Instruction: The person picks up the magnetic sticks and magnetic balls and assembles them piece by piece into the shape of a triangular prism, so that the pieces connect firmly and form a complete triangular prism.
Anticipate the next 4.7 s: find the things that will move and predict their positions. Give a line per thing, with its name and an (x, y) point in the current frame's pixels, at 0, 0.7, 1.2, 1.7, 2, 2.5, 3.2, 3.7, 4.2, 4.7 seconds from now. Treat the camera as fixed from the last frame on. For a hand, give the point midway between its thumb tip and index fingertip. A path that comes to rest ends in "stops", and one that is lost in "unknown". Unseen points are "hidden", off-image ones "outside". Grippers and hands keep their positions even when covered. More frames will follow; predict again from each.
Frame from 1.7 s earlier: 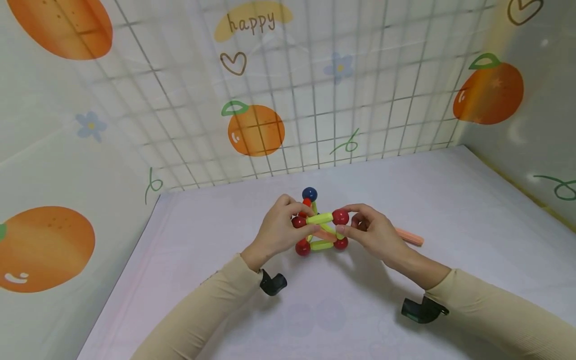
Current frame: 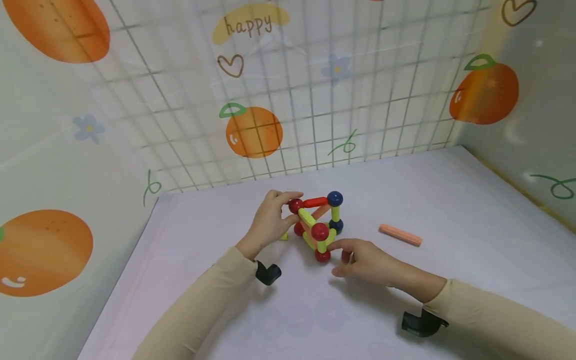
magnetic stick and ball frame: (318, 225) (330, 226) stops
long peach magnetic stick: (400, 235) (401, 234) (401, 234) (401, 232) (395, 213) (356, 232) (341, 240) stops
left hand: (299, 206) (309, 224) (307, 230) stops
right hand: (326, 261) (373, 245) (406, 237) (409, 237) (402, 223) (365, 240) (351, 248) (353, 247) (354, 244) (350, 240)

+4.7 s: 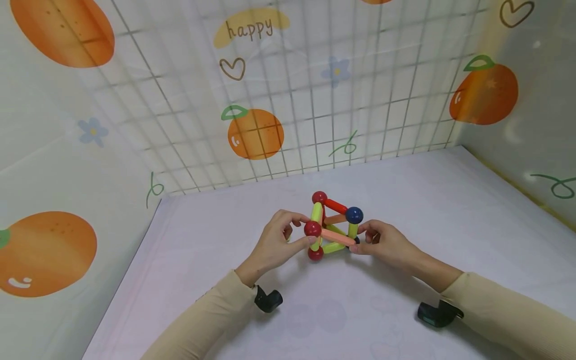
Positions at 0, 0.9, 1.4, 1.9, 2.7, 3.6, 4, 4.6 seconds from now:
left hand: (311, 230) (310, 230) (305, 227) (302, 225) (300, 226) (269, 233) (271, 237) (273, 238)
right hand: (351, 240) (347, 239) (346, 243) (348, 239) (346, 227) stops

